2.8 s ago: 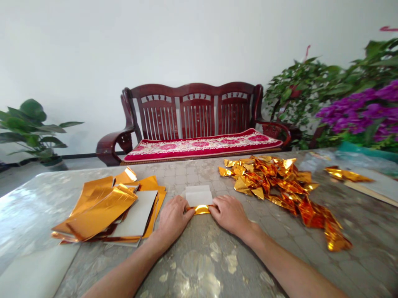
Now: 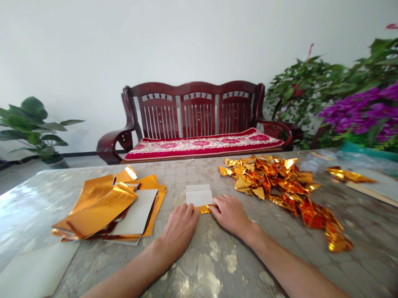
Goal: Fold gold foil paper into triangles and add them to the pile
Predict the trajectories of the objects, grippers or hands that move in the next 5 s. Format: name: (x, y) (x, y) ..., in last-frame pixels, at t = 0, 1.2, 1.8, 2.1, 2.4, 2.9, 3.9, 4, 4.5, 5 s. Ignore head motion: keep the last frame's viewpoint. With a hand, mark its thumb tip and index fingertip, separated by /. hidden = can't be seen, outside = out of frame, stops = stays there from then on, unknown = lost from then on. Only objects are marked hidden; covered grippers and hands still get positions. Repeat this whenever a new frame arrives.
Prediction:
gold foil paper sheet: (199, 199) (199, 198) (198, 198) (197, 198) (196, 192) (202, 190) (202, 204) stops
left hand: (192, 219)/(198, 215) (201, 223)/(203, 209) (190, 218)/(191, 216) (190, 213)/(190, 217) (190, 206)/(192, 207) (201, 217)/(208, 205) (197, 213)/(194, 220) (195, 212)/(192, 221) (192, 213)/(185, 220) (191, 212)/(187, 219)
right hand: (211, 205)/(215, 210) (210, 207)/(208, 207) (215, 207)/(215, 212) (215, 204)/(216, 209) (210, 205)/(213, 212) (215, 202)/(213, 201) unknown

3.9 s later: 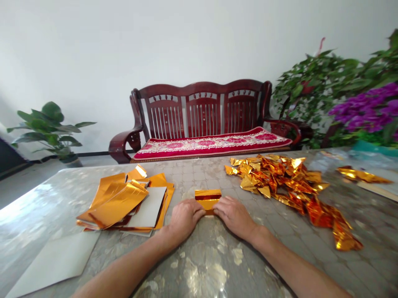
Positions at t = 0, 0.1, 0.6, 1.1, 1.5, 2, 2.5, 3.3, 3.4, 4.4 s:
left hand: (204, 210)/(201, 216) (202, 208)/(199, 216) (199, 209)/(193, 215) (198, 208)/(194, 214) (199, 209)/(194, 214) (204, 213)/(205, 211) (196, 222)/(203, 215) (208, 231)/(214, 229) (208, 227)/(212, 229) (205, 207)/(208, 209)

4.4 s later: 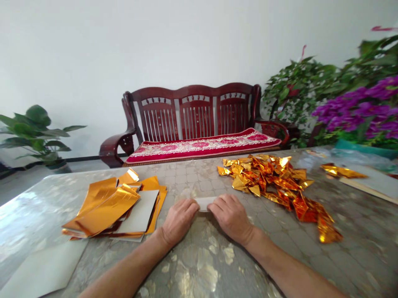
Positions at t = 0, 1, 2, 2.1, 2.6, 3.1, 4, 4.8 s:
left hand: (196, 208)/(200, 210) (196, 208)/(193, 214) (195, 209)/(192, 214) (195, 208)/(192, 214) (196, 209)/(192, 213) (196, 211)/(195, 207) (190, 225)/(200, 213) (196, 212)/(197, 214)
right hand: (212, 207)/(212, 211) (211, 207)/(212, 209) (213, 206)/(215, 211) (213, 206)/(215, 211) (211, 207)/(217, 211) (212, 208)/(215, 204) (222, 211)/(218, 214) (216, 211)/(218, 215)

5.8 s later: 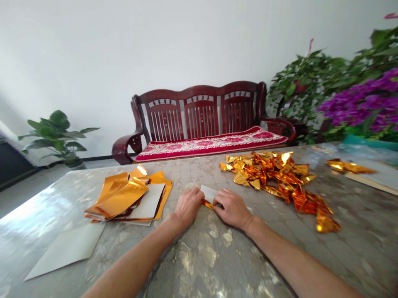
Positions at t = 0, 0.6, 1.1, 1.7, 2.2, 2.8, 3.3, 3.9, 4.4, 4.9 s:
left hand: (200, 198)/(203, 200) (197, 203)/(199, 206) (199, 208)/(204, 208) (203, 206)/(204, 209) (205, 209)/(207, 214) (204, 206)/(204, 212) (201, 204)/(201, 209) (199, 203)/(199, 207) stops
right hand: (216, 205)/(216, 206) (212, 207)/(213, 212) (218, 208)/(210, 210) (230, 195)/(215, 192) (223, 201)/(217, 205) (216, 201)/(213, 201) (218, 198)/(217, 201) stops

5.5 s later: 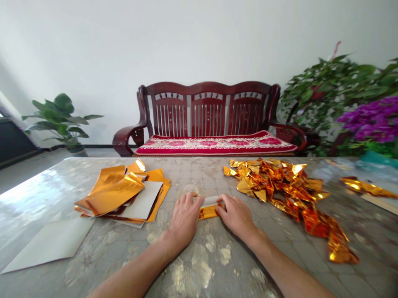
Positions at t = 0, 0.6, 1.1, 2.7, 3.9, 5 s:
left hand: (197, 209)/(204, 201) (203, 227)/(215, 217) (203, 237)/(210, 217) unknown
right hand: (219, 205)/(219, 203) (221, 203)/(220, 204) (219, 202)/(218, 192) (209, 212)/(211, 217) (213, 206)/(214, 211) (210, 206)/(211, 211)

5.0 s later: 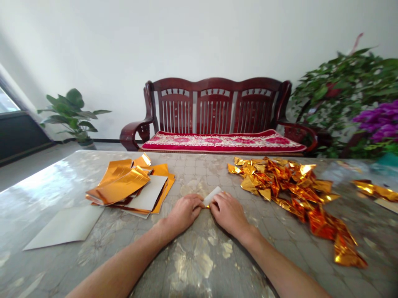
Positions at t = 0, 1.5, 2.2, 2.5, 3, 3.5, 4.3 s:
gold foil paper sheet: (210, 199) (214, 198) (218, 198) (218, 204) (220, 209) (221, 211) (221, 216)
left hand: (200, 207)/(206, 210) (207, 206)/(213, 208) (219, 211)/(219, 208) (220, 216)/(221, 217) (221, 223)/(222, 221) (222, 225)/(224, 213) (220, 225)/(219, 214)
right hand: (213, 202)/(214, 206) (219, 200)/(217, 198) (223, 200)/(221, 202) (226, 198)/(225, 196) (226, 200)/(225, 199) (223, 202)/(223, 203) (222, 204)/(221, 209)

